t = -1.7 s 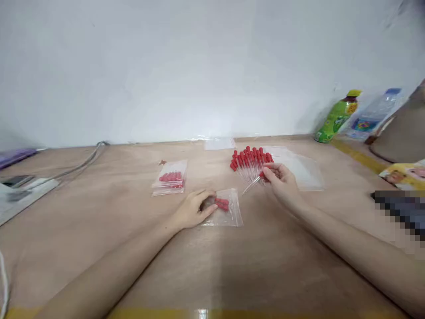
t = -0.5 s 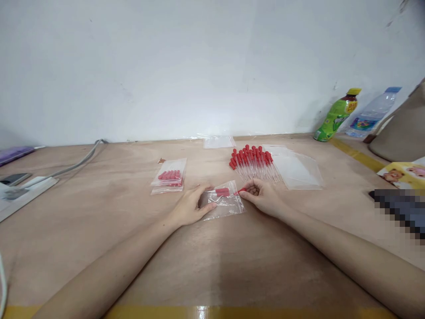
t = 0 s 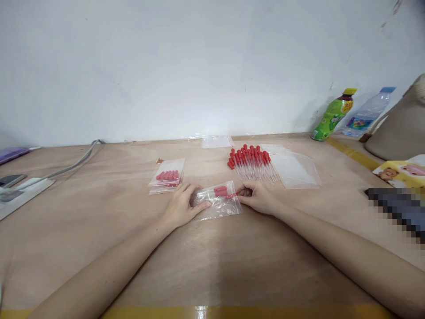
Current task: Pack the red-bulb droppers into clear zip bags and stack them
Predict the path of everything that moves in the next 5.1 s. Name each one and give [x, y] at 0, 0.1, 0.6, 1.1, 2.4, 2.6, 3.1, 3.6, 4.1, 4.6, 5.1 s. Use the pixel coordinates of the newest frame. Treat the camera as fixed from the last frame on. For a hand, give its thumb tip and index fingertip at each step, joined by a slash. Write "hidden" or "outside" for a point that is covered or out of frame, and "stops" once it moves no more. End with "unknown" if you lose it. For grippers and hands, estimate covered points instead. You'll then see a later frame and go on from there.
red-bulb dropper: hidden hidden hidden hidden [250, 183] [244, 191] [224, 198] [219, 198] hidden hidden hidden
red-bulb dropper: hidden hidden hidden hidden hidden hidden hidden hidden [248, 159] [259, 166] [254, 185]
left hand: [209, 203]/[203, 190] [210, 204]/[204, 192] [209, 204]/[207, 192] [204, 200]/[208, 187] [208, 205]/[209, 186] [207, 206]/[208, 185] [210, 211]/[212, 185] [213, 218]/[217, 190] [206, 204]/[211, 189] stops
right hand: [234, 198]/[236, 197] [232, 198]/[234, 198] [232, 196]/[232, 199] [242, 174]/[241, 175] [258, 173]/[262, 174] [251, 191]/[254, 188] [236, 199]/[241, 199] [235, 199]/[242, 199] [241, 148]/[243, 148] [264, 149]/[266, 154] [266, 174]/[267, 177]

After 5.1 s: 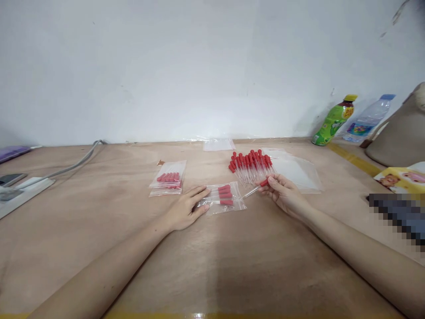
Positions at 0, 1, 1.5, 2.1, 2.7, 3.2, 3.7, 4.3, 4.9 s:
clear zip bag: [221, 198] [220, 198] [219, 198] [220, 196] [219, 195] [207, 174] [198, 175] stops
clear zip bag: hidden hidden hidden hidden hidden [298, 174] [291, 172] [220, 202] [222, 220]
red-bulb dropper: [256, 189] [227, 203] [222, 204] hidden hidden hidden hidden hidden hidden
right hand: [268, 178]/[268, 181] [245, 201]/[236, 204] [237, 206]/[233, 207] [237, 200]/[235, 187] [234, 227]/[228, 210] [281, 168]/[287, 167] [295, 166]/[295, 166] [238, 208]/[232, 210] [240, 161]/[240, 161]

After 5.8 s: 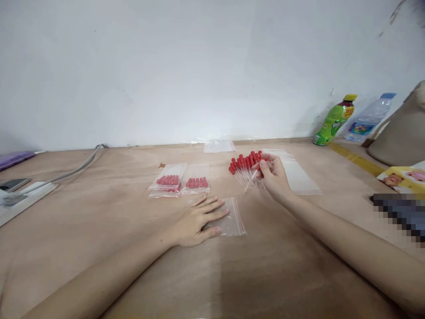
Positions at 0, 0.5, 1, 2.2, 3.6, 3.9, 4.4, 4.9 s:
clear zip bag: [223, 218] [224, 211] [224, 210] [228, 206] stops
red-bulb dropper: [254, 175] [248, 193] [250, 190] [228, 214] stops
red-bulb dropper: hidden hidden hidden hidden [262, 186] [246, 198] [230, 207] [229, 208]
left hand: [220, 230]/[229, 211] [223, 224]/[229, 202] [224, 223]/[229, 201] [213, 222]/[223, 207] [213, 221]/[223, 208] [212, 221]/[221, 200] [214, 220]/[224, 205] [212, 221]/[222, 206]
right hand: [260, 160]/[262, 157] [258, 180]/[259, 179] [261, 180]/[263, 179] [242, 207]/[250, 216] [270, 171]/[271, 175] [256, 198]/[256, 195] [244, 203]/[241, 206] [242, 166]/[246, 164]

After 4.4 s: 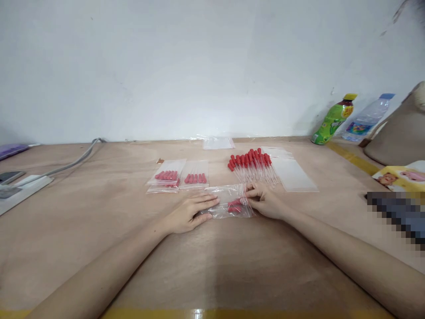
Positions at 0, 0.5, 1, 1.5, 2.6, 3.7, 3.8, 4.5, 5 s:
red-bulb dropper: hidden hidden [241, 167] [257, 176] [227, 200] [226, 202] [226, 202] hidden hidden
red-bulb dropper: hidden hidden hidden hidden hidden [255, 165] [265, 169] [257, 185] [234, 198]
right hand: [242, 199]/[239, 203] [241, 163]/[245, 162] [237, 164]/[242, 160] [254, 166]/[262, 151] [239, 198]/[240, 203] [250, 162]/[253, 149] [261, 166]/[269, 152] [257, 183]/[266, 178] [247, 197]/[242, 196]

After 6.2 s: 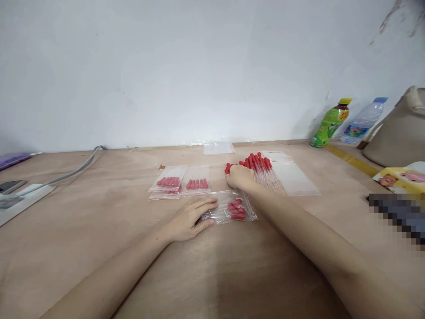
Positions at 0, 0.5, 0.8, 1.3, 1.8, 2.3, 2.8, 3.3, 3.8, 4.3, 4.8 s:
clear zip bag: [229, 207] [230, 209] [230, 209] [229, 209] [228, 209] [228, 209] [228, 209] [229, 208] [228, 207] [229, 208] [229, 171]
red-bulb dropper: [232, 175] [262, 183] [260, 185] [244, 201] [235, 202] [234, 203] [229, 203] [228, 202] hidden hidden hidden
left hand: [213, 221]/[220, 206] [212, 223]/[221, 208] [212, 224]/[220, 204] [212, 224]/[221, 201] [213, 224]/[221, 202] [213, 223]/[221, 203] [213, 223]/[222, 203] [212, 223]/[221, 204] [212, 223]/[221, 203] [213, 223]/[221, 202] [194, 193]/[194, 182]
right hand: [227, 175]/[230, 176] [259, 175]/[270, 166] [260, 180]/[266, 177] [254, 204]/[253, 199] [243, 202]/[236, 198] [246, 203]/[248, 199] [241, 195]/[243, 197] [243, 196]/[245, 200] [244, 209]/[245, 204] [240, 202]/[245, 203] [240, 167]/[241, 167]

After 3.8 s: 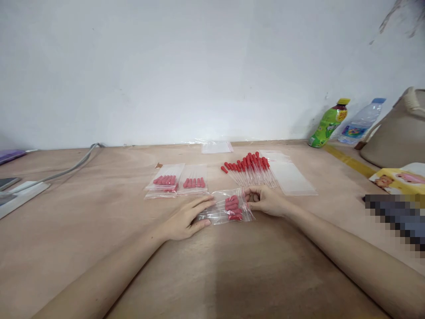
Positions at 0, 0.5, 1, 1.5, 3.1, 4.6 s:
clear zip bag: [195, 178] [195, 178] [194, 178] [182, 180] stops
clear zip bag: [224, 206] [225, 208] [226, 170] [199, 176] stops
clear zip bag: hidden [295, 177] [295, 177] [295, 177] [285, 178] [222, 207]
stack of bagged droppers: [165, 181] [165, 181] [163, 180] [155, 183] stops
left hand: [208, 222]/[217, 203] [209, 222]/[218, 202] [191, 192]/[191, 180] [181, 191]/[181, 180] [187, 190]/[188, 180] [216, 224]/[228, 213]
right hand: [241, 209]/[242, 203] [236, 201]/[242, 202] [238, 166]/[238, 167] unknown

